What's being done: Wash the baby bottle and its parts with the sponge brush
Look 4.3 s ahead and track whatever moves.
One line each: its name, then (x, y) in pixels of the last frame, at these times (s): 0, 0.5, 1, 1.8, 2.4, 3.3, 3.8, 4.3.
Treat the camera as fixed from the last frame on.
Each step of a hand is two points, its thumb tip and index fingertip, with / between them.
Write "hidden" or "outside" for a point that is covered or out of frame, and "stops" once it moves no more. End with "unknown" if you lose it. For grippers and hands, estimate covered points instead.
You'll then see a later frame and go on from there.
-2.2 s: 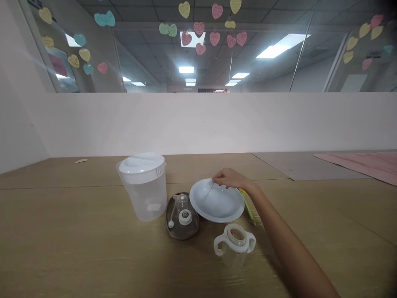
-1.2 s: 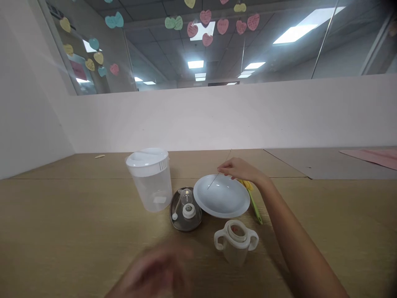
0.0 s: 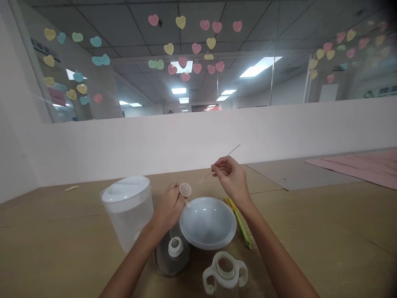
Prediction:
thin wire straw brush: (220, 162) (211, 164) (208, 178) (216, 182) (218, 190) (210, 188) (223, 185) (233, 183)
weighted bottle straw with round disc: (185, 192) (192, 180) (188, 179) (194, 188) (196, 193) (194, 187) (195, 189) (195, 199)
left hand: (183, 191)/(186, 200) (194, 180)/(201, 185) (191, 182)/(194, 192) (199, 192)/(195, 201) (202, 194)/(197, 206) (201, 191)/(200, 201) (200, 194)/(201, 205) (201, 200)/(200, 208)
right hand: (214, 166)/(216, 166) (204, 172)/(197, 167) (195, 178)/(186, 178) (205, 167)/(212, 182) (209, 167)/(221, 189) (198, 177)/(208, 192) unknown

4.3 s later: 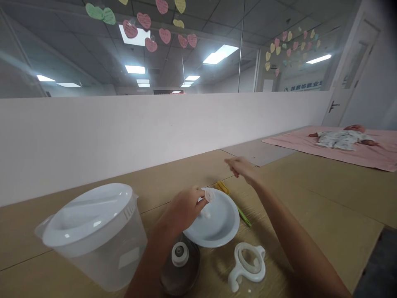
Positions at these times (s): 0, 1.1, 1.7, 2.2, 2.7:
thin wire straw brush: (228, 170) (207, 219) stops
weighted bottle straw with round disc: (206, 198) (206, 184) (214, 207) (223, 224) (208, 192)
baby bottle with white handles: (247, 265) (247, 265) (259, 253) (242, 257) (233, 248)
left hand: (210, 197)/(208, 206) (204, 187)/(196, 199) (264, 267)/(247, 251) (233, 261)/(229, 253) (229, 247)/(222, 247)
right hand: (226, 159)/(233, 167) (208, 187)/(198, 184) (220, 219)/(213, 212) (221, 234)/(214, 226) (206, 200)/(203, 193)

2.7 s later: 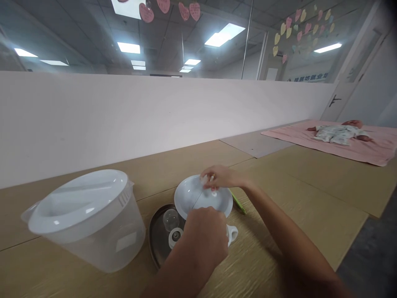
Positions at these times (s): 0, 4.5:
weighted bottle straw with round disc: (206, 182) (217, 228)
baby bottle with white handles: (230, 236) (220, 238)
left hand: (226, 235)/(219, 234) (214, 137)/(172, 101)
right hand: (204, 189)/(201, 182) (250, 224)/(242, 225)

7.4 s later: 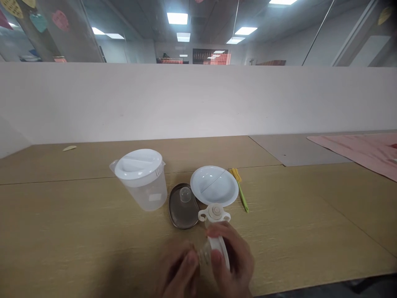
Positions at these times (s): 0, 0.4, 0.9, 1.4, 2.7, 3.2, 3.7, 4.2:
baby bottle with white handles: (215, 218) (214, 221) (213, 220) (213, 220) (212, 224) stops
bottle nipple with white collar: (216, 252) (239, 225) (215, 205) (216, 207) (216, 210) (216, 212) (215, 214) (215, 215)
left hand: (195, 252)/(192, 285) (210, 234)/(208, 216) (211, 226)/(209, 205) (212, 226)/(211, 206) (215, 227)/(212, 207) (211, 226)/(212, 208) (217, 234)/(213, 208) (214, 231)/(212, 208)
right hand: (210, 255)/(208, 240) (237, 225)/(235, 214) (213, 212)/(220, 219) (217, 215)/(218, 210) (224, 212)/(217, 204) (222, 209)/(211, 209) (223, 211)/(212, 210) (221, 229)/(221, 216)

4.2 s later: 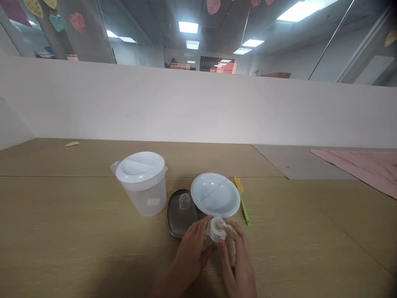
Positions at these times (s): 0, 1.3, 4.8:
baby bottle with white handles: (214, 238) (216, 237) (209, 245)
clear bottle cap: (185, 201) (185, 201) (212, 226)
right hand: (223, 243)/(223, 228) (212, 230)/(222, 223) (208, 236)/(213, 216)

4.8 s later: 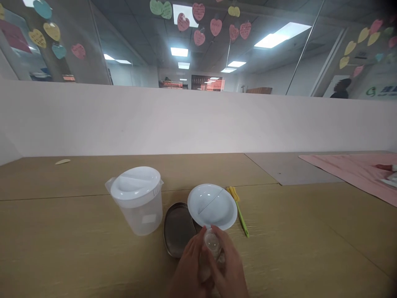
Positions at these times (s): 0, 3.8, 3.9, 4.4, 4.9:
bottle nipple with white collar: (212, 247) (226, 247) (232, 237) (235, 198) hidden
clear bottle cap: (212, 242) (209, 207) stops
left hand: (211, 268)/(206, 231) (213, 269)/(207, 238) stops
right hand: (208, 251)/(212, 230) (222, 250)/(225, 228) (225, 241)/(232, 218) (228, 198)/(240, 183) unknown

